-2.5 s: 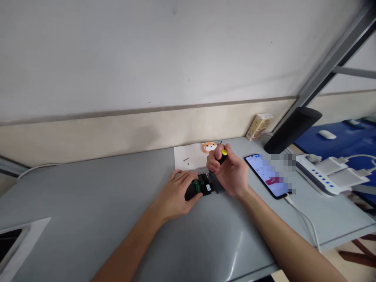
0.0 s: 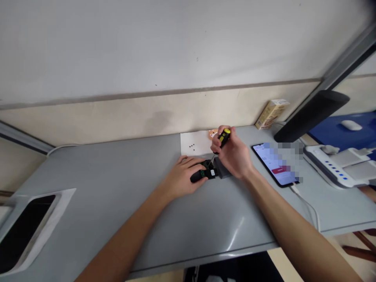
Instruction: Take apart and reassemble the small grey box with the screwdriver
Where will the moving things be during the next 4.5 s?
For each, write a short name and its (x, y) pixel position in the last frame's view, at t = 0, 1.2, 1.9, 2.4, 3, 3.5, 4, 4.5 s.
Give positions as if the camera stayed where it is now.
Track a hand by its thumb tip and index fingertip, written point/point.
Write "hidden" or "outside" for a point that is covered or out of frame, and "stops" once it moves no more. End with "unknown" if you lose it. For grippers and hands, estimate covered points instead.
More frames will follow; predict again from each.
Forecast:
black and yellow screwdriver: (220, 144) (219, 145) (220, 145) (219, 145) (220, 146) (216, 148) (216, 150) (212, 152)
left hand: (206, 177)/(208, 172) (206, 178)/(208, 165) (204, 178)/(208, 166) (205, 179)/(209, 165) (206, 179)/(209, 165) (206, 179)/(209, 165) (192, 173)/(204, 160) (187, 164)/(196, 161)
right hand: (234, 124)/(223, 134) (230, 128)/(219, 138) (231, 128)/(222, 136) (230, 129)/(221, 139) (230, 130)/(222, 140) (228, 131)/(220, 142) (225, 134)/(217, 146) (221, 138)/(215, 149)

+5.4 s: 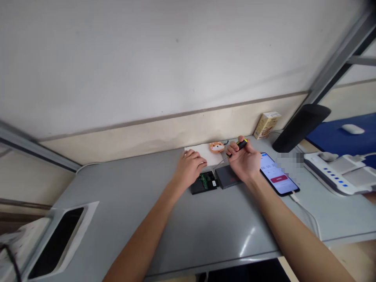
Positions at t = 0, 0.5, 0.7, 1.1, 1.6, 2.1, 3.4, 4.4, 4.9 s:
black and yellow screwdriver: (236, 150) (236, 149) (233, 151) (231, 155) (234, 158) (240, 158) (238, 158) (234, 158) (245, 162)
green circuit board: (207, 180) (207, 180) (207, 180) (209, 180) (207, 178) (224, 207) (219, 201) (219, 201) (224, 205)
left hand: (207, 164)/(206, 164) (209, 159)/(211, 159) (195, 167)/(198, 166) (205, 182)/(204, 168) (211, 188)/(208, 165) (231, 221)/(231, 194) (189, 173)/(189, 168) (188, 174)/(188, 170) (234, 213)/(236, 207)
right hand: (246, 138)/(243, 142) (245, 139)/(242, 142) (242, 139)/(238, 144) (243, 138)/(236, 147) (244, 149)/(240, 155) (250, 147)/(247, 150) (247, 146)/(244, 151) (246, 145)/(241, 149) (256, 154)/(254, 153)

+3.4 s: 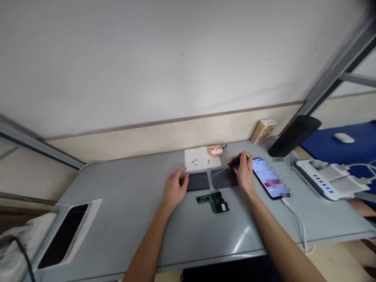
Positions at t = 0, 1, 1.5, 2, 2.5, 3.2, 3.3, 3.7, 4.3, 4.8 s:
black and yellow screwdriver: (234, 163) (230, 163) (239, 167) (222, 170) (223, 170) (234, 167) (234, 168) (239, 178) (223, 172) (228, 193)
left hand: (187, 175)/(188, 169) (186, 176)/(187, 172) (228, 214)/(230, 208) (191, 177)/(193, 175) (188, 177)/(190, 173) (178, 174)/(181, 172) (181, 176)/(184, 172) (183, 177)/(185, 168) (186, 180)/(187, 175) (190, 194)/(188, 176)
right hand: (243, 152)/(240, 156) (242, 151)/(237, 154) (250, 161)/(249, 160) (217, 169)/(216, 168) (217, 169)/(218, 167) (226, 165)/(226, 162) (226, 166)/(226, 163) (229, 173)/(231, 175) (218, 173)/(216, 170) (219, 193)/(215, 188)

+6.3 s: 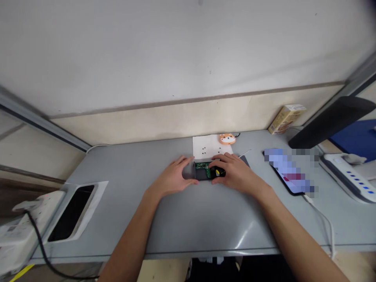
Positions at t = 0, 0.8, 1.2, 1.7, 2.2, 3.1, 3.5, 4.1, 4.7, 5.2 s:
black and yellow screwdriver: (221, 172) (243, 149) (235, 150) (239, 145) (242, 148) (238, 154) (237, 155) (233, 160) (233, 160) (230, 159)
tiny black screw: (220, 148) (220, 148) (219, 148) (211, 142) (213, 150) hidden hidden hidden hidden hidden
left hand: (199, 181)/(197, 158) (213, 177)/(211, 157) (216, 176)/(217, 159) (215, 178)/(213, 158) (216, 180)/(215, 162) (210, 167)/(209, 165) (209, 169)/(209, 169) (218, 182)/(212, 157) (216, 179)/(213, 158) (216, 180)/(212, 170)
right hand: (213, 177)/(211, 168) (256, 144)/(244, 146) (238, 144)/(232, 148) (257, 137)/(240, 142) (257, 136)/(243, 144) (251, 138)/(239, 150) (248, 138)/(237, 151) (239, 145)/(233, 158) (238, 145)/(232, 159) (231, 146)/(229, 160)

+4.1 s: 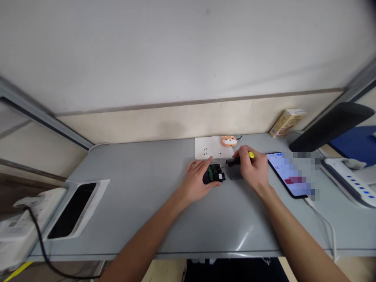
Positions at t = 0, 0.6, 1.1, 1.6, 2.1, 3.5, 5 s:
black and yellow screwdriver: (236, 161) (235, 162) (233, 161) (228, 154) (231, 158) (228, 152) (232, 152)
left hand: (220, 184)/(215, 158) (218, 180)/(215, 159) (218, 181)/(214, 172) stops
right hand: (242, 147)/(236, 160) (241, 147)/(235, 161) (234, 147)/(231, 161) (228, 137)/(227, 151) (231, 142)/(229, 158) (228, 142)/(232, 147) (236, 138)/(235, 144)

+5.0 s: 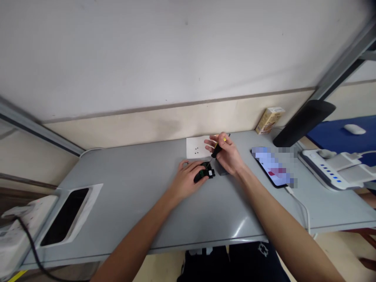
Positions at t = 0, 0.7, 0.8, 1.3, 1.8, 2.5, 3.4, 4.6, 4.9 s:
black and yellow screwdriver: (217, 150) (219, 152) (218, 149) (212, 150) (214, 146) (221, 138) (215, 145) stops
tiny black screw: (210, 152) (210, 152) hidden hidden hidden (206, 153) (197, 162) stops
left hand: (206, 176)/(206, 171) (206, 176)/(207, 171) (207, 176)/(207, 171) (206, 176)/(207, 171) (205, 176)/(207, 171) (194, 164)/(197, 163) (195, 164)/(195, 164) (192, 163)/(194, 162) (192, 162)/(194, 163)
right hand: (219, 137)/(220, 142) (220, 135)/(221, 141) (223, 133)/(217, 139) (215, 138)/(208, 144) (216, 137)/(212, 141) (227, 131)/(224, 134) (223, 133)/(217, 138) stops

